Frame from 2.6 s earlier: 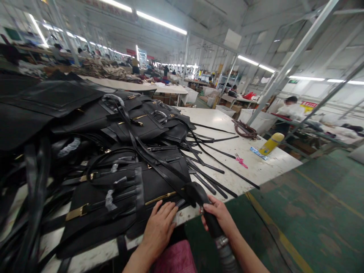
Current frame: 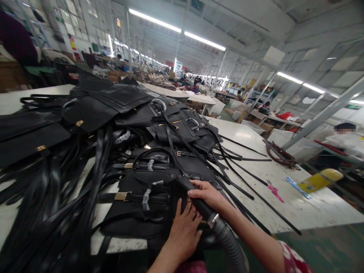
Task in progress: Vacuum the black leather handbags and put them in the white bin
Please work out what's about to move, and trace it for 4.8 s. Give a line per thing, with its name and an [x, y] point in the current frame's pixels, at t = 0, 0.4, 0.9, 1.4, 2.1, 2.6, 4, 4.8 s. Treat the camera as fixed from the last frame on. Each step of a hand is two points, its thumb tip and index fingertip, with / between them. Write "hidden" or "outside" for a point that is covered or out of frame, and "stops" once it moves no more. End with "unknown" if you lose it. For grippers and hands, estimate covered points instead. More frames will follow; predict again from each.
black vacuum nozzle with grey hose: [195, 196] [184, 172] [193, 202] [205, 198] [269, 227] [215, 253] [203, 226] [202, 256]
black leather handbag with gold hardware: [162, 209] [161, 207] [166, 209] [170, 208] [183, 171] [174, 189] [171, 190] [172, 191]
left hand: [202, 232]/[206, 212] [201, 232]/[207, 214] [164, 183]/[165, 172] [165, 187]/[166, 178] [175, 193]/[174, 196] [168, 219]/[168, 210] [174, 214]/[167, 198] [172, 210]/[166, 197]
right hand: [191, 195]/[187, 186] [177, 166]/[178, 159] [189, 202]/[186, 186] [201, 197]/[204, 178] [273, 234]/[265, 208] [216, 269]/[208, 230] [201, 227]/[200, 204] outside/[195, 233]

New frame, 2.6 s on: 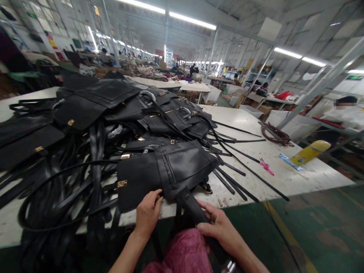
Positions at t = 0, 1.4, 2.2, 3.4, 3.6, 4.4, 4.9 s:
black vacuum nozzle with grey hose: [199, 216] [190, 198] [189, 220] [230, 216] [224, 205] [231, 211] [224, 187]
black leather handbag with gold hardware: [166, 173] [163, 174] [163, 175] [154, 181] [154, 178] [154, 181] [156, 188]
left hand: [161, 197]/[162, 191] [166, 193]/[160, 181] [163, 189]/[159, 180] [198, 201]/[204, 195] [196, 199]/[203, 194] [197, 197]/[201, 199] [201, 197]/[202, 185]
right hand: [198, 226]/[194, 200] [187, 198]/[189, 181] [187, 231]/[183, 205] [227, 213]/[221, 200] [222, 201]/[217, 191] [227, 206]/[220, 197] [221, 181]/[217, 175]

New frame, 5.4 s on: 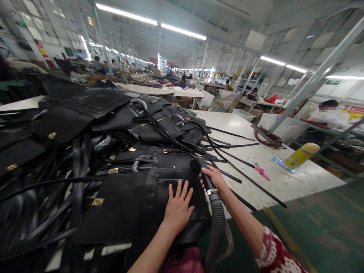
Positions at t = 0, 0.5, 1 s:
black vacuum nozzle with grey hose: [206, 178] [167, 188] [169, 185]
right hand: [202, 171]/[201, 169] [160, 186]/[158, 181] [163, 183]/[166, 173]

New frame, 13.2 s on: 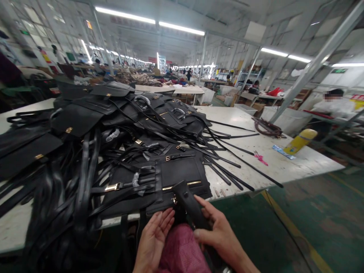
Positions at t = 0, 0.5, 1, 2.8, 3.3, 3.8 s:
black vacuum nozzle with grey hose: [195, 211] [228, 213] [229, 213] [222, 175] [202, 171] [168, 188]
black leather handbag with gold hardware: [156, 184] [158, 183] [155, 184] hidden hidden [153, 219]
left hand: [164, 216]/[164, 212] [177, 197]/[176, 198] [176, 201]/[174, 200] unknown
right hand: [196, 235]/[194, 196] [229, 222]/[222, 198] [230, 220]/[222, 199] [218, 176]/[212, 165] [197, 173]/[194, 159] [161, 192]/[158, 176]

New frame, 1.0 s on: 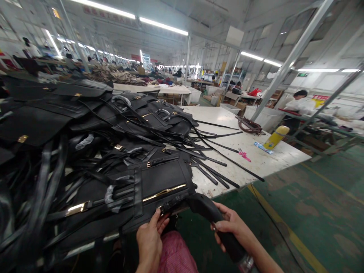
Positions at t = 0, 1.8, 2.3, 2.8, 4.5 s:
black vacuum nozzle with grey hose: [216, 218] [208, 179] [188, 177] [151, 199] [203, 205]
black leather handbag with gold hardware: [136, 196] hidden hidden [135, 236] [131, 213]
right hand: [217, 226]/[209, 203] [204, 180]/[198, 168] [182, 179]/[180, 164] [142, 205]/[140, 186] [210, 230]/[206, 195]

